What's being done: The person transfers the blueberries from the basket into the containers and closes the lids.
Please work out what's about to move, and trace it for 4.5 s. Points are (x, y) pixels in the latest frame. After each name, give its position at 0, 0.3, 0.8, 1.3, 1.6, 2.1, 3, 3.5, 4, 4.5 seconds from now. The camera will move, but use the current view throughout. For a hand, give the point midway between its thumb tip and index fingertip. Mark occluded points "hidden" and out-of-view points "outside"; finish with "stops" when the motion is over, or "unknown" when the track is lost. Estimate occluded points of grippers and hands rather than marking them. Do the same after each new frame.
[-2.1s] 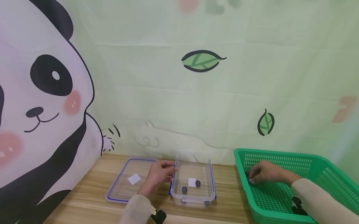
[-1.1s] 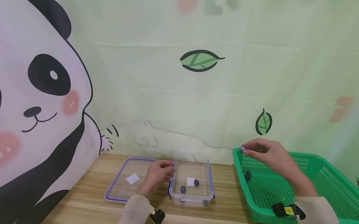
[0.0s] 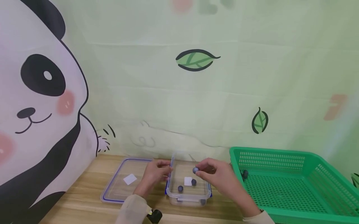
blueberry: (196, 170) (190, 179) (189, 187) (187, 196) stops
right hand: (192, 166) (186, 174) (186, 183) (187, 183) (193, 171) (213, 150) (243, 153) (239, 162) (240, 167) (240, 169)

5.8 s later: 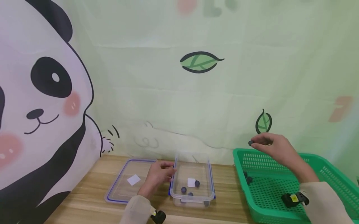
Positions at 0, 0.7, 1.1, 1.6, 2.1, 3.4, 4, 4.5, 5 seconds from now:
blueberry: (251, 143) (227, 151) (211, 160) (191, 182) hidden (194, 204) stops
right hand: (244, 141) (222, 149) (207, 157) (189, 178) (187, 183) (227, 144) (240, 150) (244, 162) (244, 171)

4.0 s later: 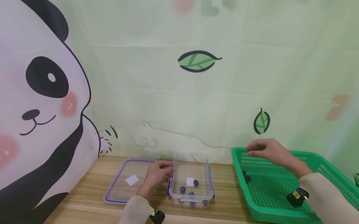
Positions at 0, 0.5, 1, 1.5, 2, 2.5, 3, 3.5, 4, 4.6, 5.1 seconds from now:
blueberry: (248, 178) (248, 178) (248, 178) (247, 177) (248, 166) (248, 140) (237, 143) (216, 154) (195, 172) (186, 186) (176, 201)
right hand: (239, 149) (242, 161) (243, 170) (241, 171) (241, 161) (241, 139) (231, 141) (212, 152) (193, 167) (184, 181) (185, 180)

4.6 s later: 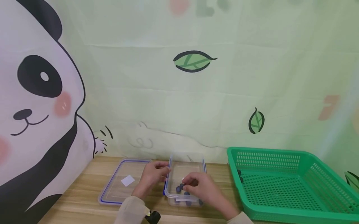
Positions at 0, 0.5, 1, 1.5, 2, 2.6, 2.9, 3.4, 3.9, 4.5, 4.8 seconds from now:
blueberry: (182, 186) (172, 201) stops
blueberry: (241, 180) (241, 180) (241, 180) (241, 180) (241, 180) (241, 180) (241, 180) (242, 178) (240, 169) (248, 136) (244, 135)
right hand: (180, 181) (181, 179) (195, 160) (225, 139) (233, 146) (236, 164) (236, 171) (235, 173) (235, 164) (244, 136) (239, 134)

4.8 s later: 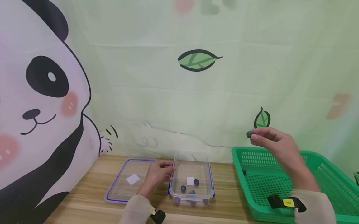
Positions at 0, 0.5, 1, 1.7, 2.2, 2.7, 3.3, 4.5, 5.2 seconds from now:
blueberry: (250, 134) (221, 147) (192, 169) (184, 186) (185, 201) stops
right hand: (244, 133) (217, 146) (190, 165) (182, 181) (182, 180) (196, 158) (231, 135) (238, 160) (238, 166)

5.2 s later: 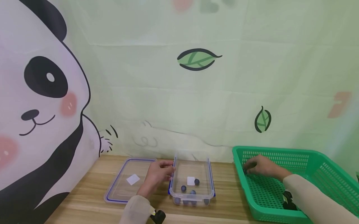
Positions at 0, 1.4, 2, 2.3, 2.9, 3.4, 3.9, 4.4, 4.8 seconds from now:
blueberry: (245, 171) (236, 144) (205, 159) (192, 170) (184, 185) (184, 193) stops
right hand: (239, 166) (231, 142) (203, 156) (190, 167) (182, 179) (183, 179) (196, 158) (226, 141) (241, 146)

